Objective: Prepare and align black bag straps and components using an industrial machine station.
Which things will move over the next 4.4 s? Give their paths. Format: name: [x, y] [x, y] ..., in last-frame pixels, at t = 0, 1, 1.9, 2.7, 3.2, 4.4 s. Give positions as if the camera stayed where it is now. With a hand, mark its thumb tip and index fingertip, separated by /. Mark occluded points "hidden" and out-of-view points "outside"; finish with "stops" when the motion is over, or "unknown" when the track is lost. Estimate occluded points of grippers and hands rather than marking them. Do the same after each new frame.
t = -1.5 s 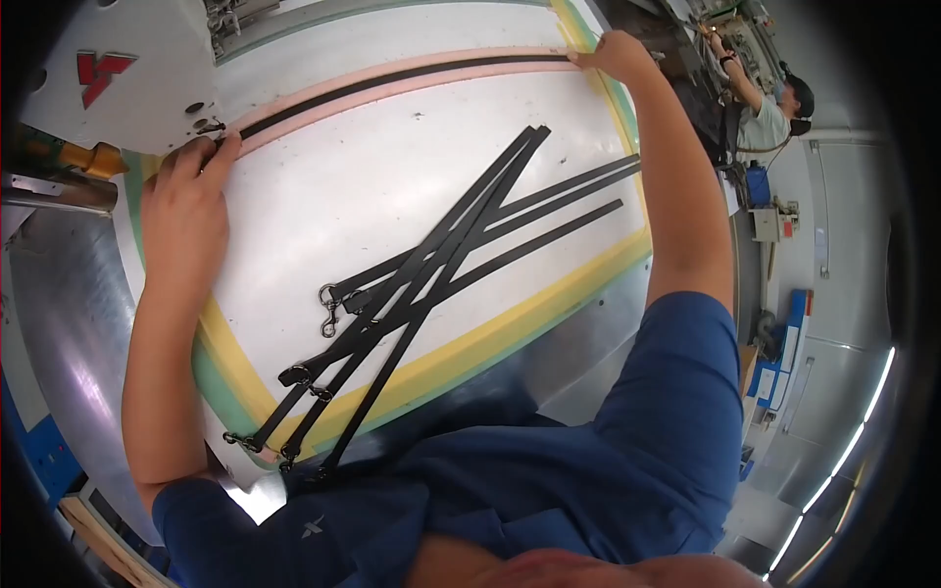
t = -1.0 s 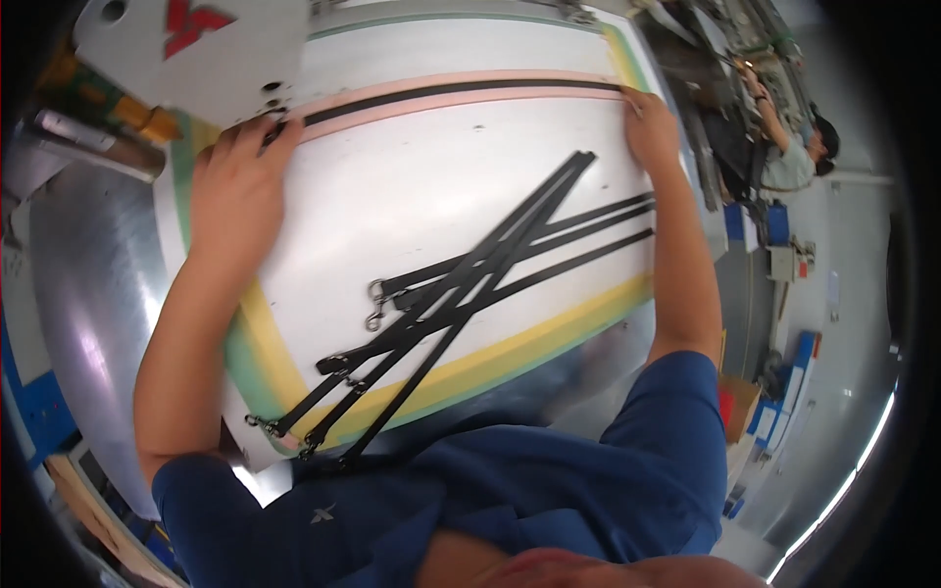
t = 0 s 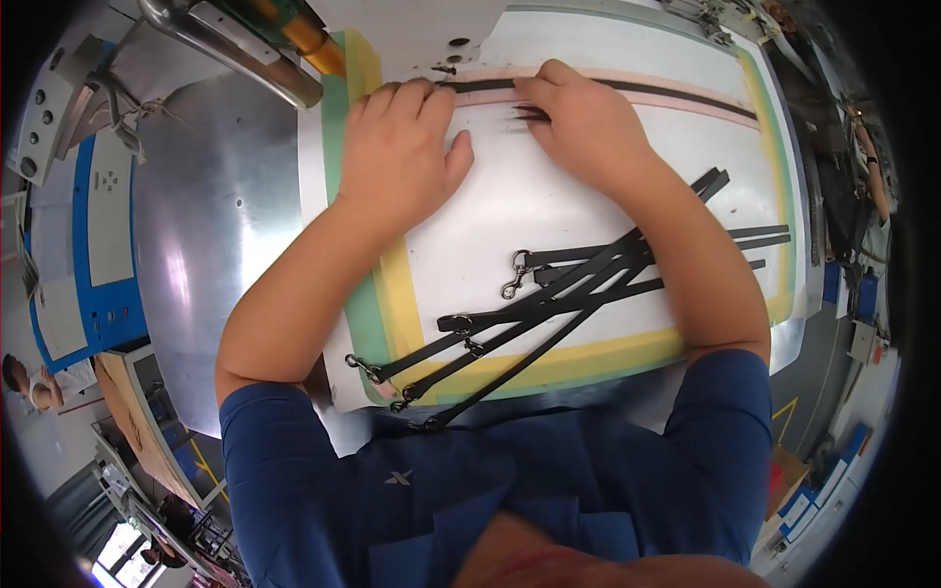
black strap with metal snap hook: [603, 84] [604, 84] [606, 82] [602, 82] [608, 84] [553, 72]
small black thread snips: [534, 113] [525, 116] [520, 122] [519, 120] [524, 115] [553, 97]
right hand: [535, 120]/[530, 96] [527, 123]/[526, 98] [535, 119]/[513, 87] [530, 126]/[511, 92] [534, 121]/[513, 84] [572, 96]/[554, 87]

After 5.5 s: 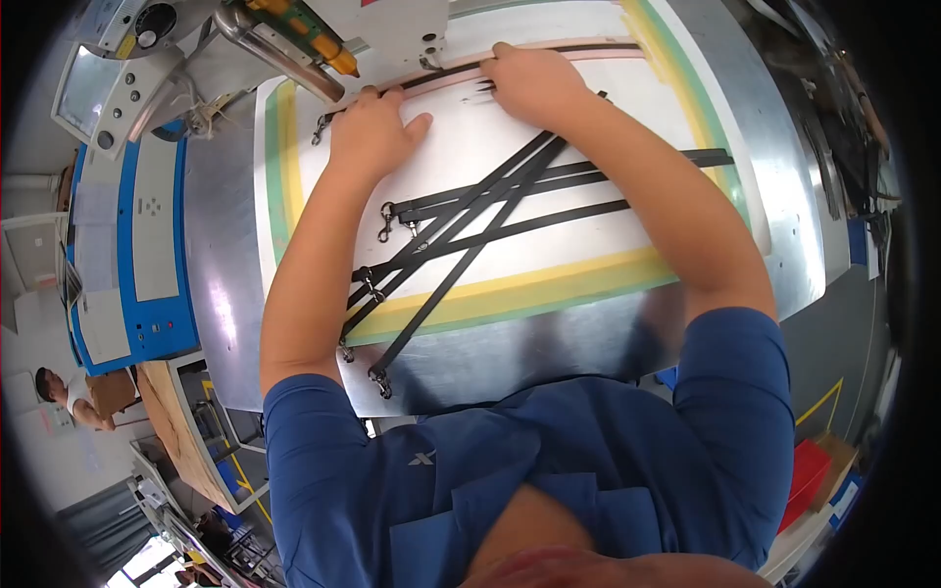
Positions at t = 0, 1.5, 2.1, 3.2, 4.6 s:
black strap with metal snap hook: [465, 66] [466, 68] [447, 75] [459, 73] [447, 70]
bunch of black straps with snap hooks: [482, 198] [482, 198] [482, 198] [482, 198] [548, 168]
small black thread snips: [488, 85] [547, 77] [583, 70] [599, 76] [593, 50]
left hand: [423, 122]/[398, 90] [530, 106]/[497, 63] [562, 110]/[519, 62] [598, 107]/[564, 53] [563, 179]/[560, 144]
right hand: [504, 85]/[498, 72] [562, 80]/[550, 66] [596, 73]/[580, 59] [610, 84]/[588, 60] [597, 56]/[590, 44]

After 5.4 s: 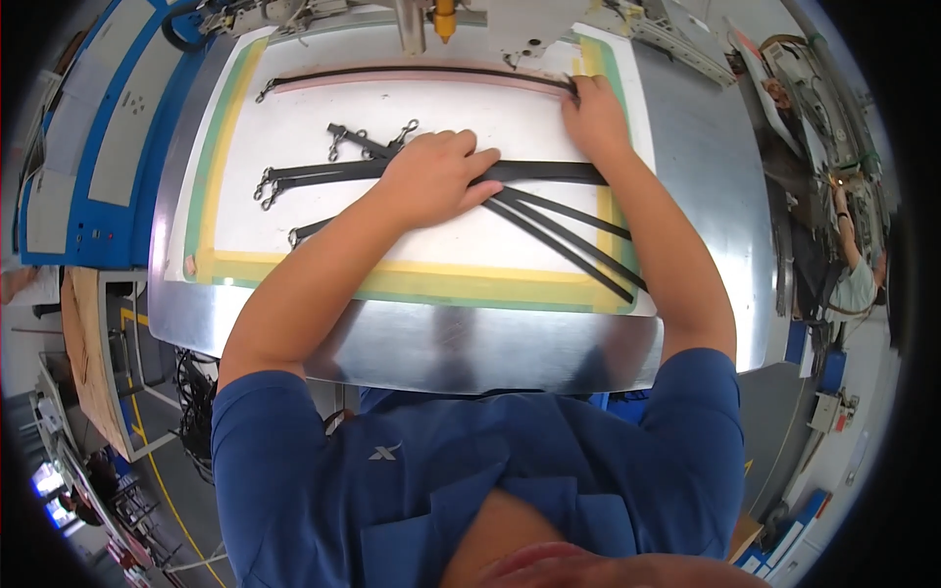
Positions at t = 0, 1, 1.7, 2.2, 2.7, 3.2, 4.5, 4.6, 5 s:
black strap with metal snap hook: [419, 68] [444, 68] [506, 78] [518, 76] [521, 77] [512, 76] stops
bunch of black straps with snap hooks: [463, 176] [443, 159] [436, 163] [435, 174] stops
small black thread snips: [573, 93] [592, 99] [523, 74] [449, 76] [451, 82] [439, 96] stops
left hand: [497, 188]/[494, 160] [337, 145]/[331, 121] [405, 205]/[424, 137] [418, 117]/[409, 70] [379, 97]/[376, 73] [397, 113]/[390, 71] stops
right hand: [572, 97]/[572, 83] [588, 102]/[589, 92] [511, 67]/[517, 68] [452, 74]/[450, 64] [449, 84]/[444, 71] [439, 96]/[431, 83] stops

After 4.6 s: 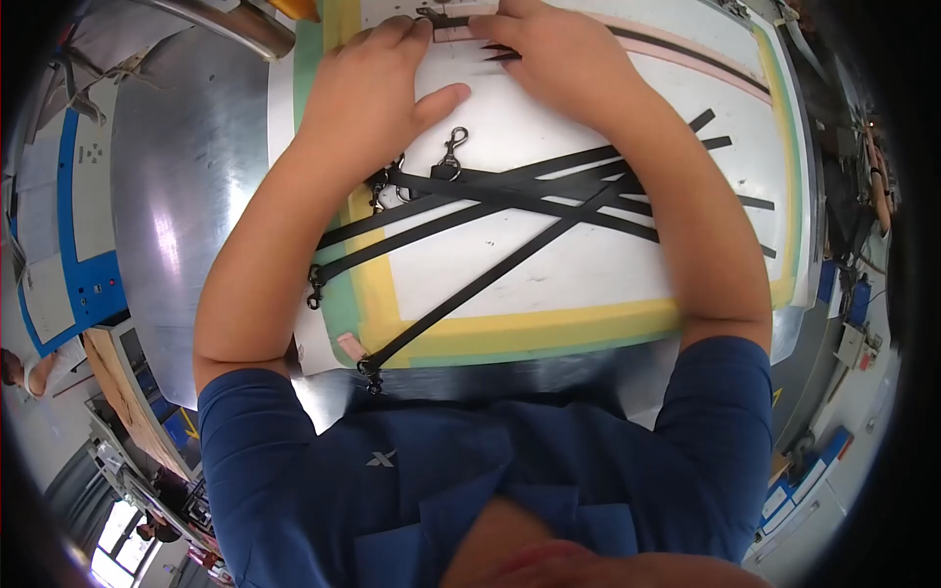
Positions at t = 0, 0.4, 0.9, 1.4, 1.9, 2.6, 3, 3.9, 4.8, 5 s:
black strap with metal snap hook: [620, 32] [623, 32] [625, 36] [650, 42] [649, 39] [596, 23] [589, 25] [583, 23] [539, 23] [540, 24]
small black thread snips: [503, 53] [509, 49] [512, 50] [545, 44] [543, 50] [621, 51] [602, 54] [647, 60] [690, 78] [682, 74]
left hand: [455, 88]/[421, 27] [463, 85]/[427, 24] [460, 68]/[429, 28] [453, 67]/[427, 30] [459, 70]/[431, 30] [487, 74]/[450, 26] [543, 79]/[494, 27] [592, 88]/[554, 27] [629, 92]/[591, 35] [641, 95]/[603, 37]
right hand: [514, 58]/[491, 35] [515, 53]/[496, 32] [513, 53]/[485, 30] [559, 47]/[524, 28] [559, 55]/[532, 28] [642, 55]/[622, 46] [629, 59]/[611, 50] [667, 69]/[642, 50] [702, 85]/[680, 62] [698, 80]/[674, 62]

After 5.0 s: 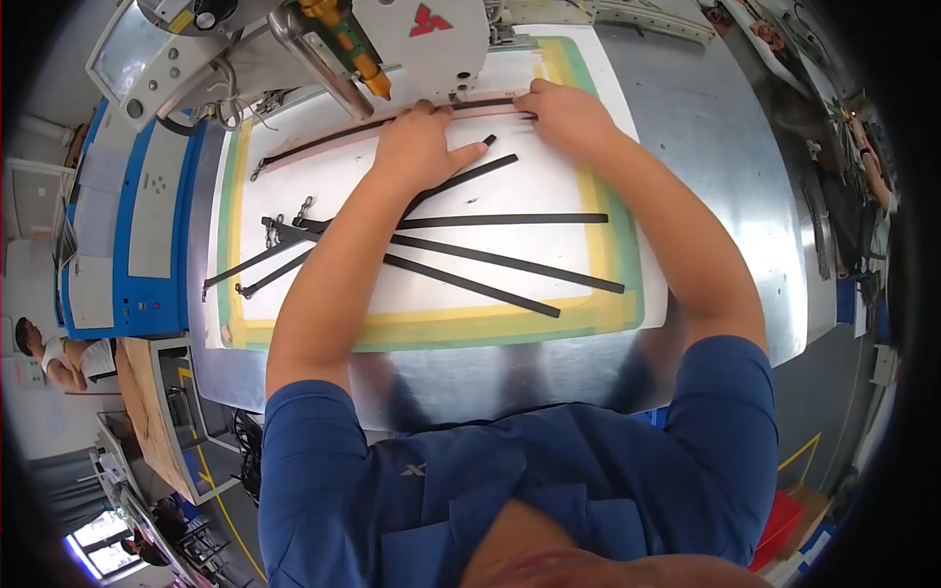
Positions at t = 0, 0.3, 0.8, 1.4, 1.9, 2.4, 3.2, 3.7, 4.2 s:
black strap with metal snap hook: [385, 121] [388, 122] [398, 122] [390, 125] [383, 128] [389, 126] [366, 130] [374, 234] [377, 253]
black strap with metal snap hook: [404, 210] [404, 210] [404, 210] [404, 210] [404, 210] [404, 210] [404, 210] [404, 210] [358, 309]
small black thread snips: [531, 116] [525, 121] [524, 129] [549, 135] [560, 126] [561, 127] [554, 132] [531, 124] [518, 127]
left hand: [478, 149]/[447, 112] [499, 151]/[467, 109] [508, 158]/[481, 109] [494, 157]/[471, 121] [276, 156]/[256, 155] [277, 158]/[264, 162] [236, 194]/[227, 222] [259, 356]/[262, 383] [286, 372]/[292, 392]
right hand: [545, 115]/[525, 108] [541, 122]/[520, 110] [538, 134]/[519, 119] [557, 135]/[539, 124] [564, 128]/[546, 115] [566, 130]/[547, 114] [557, 136]/[545, 120] [547, 132]/[536, 118] [517, 132]/[508, 120]

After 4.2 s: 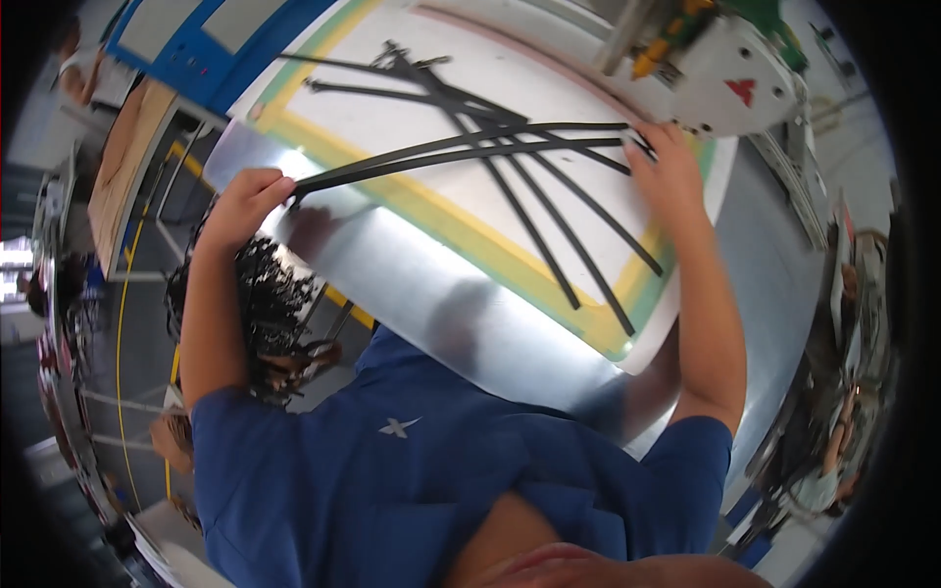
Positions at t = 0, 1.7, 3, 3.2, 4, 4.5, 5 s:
black strap with metal snap hook: [448, 157] hidden [494, 121] [482, 148] [341, 96] [339, 55] [490, 147]
small black thread snips: [643, 146] hidden hidden hidden [606, 311] [565, 262] [518, 161]
left hand: [290, 180]/[277, 205] [425, 136]/[423, 123] [399, 144]/[403, 133] [425, 157]/[428, 147] [321, 87]/[323, 77] [324, 49]/[323, 43] [379, 91]/[385, 72]

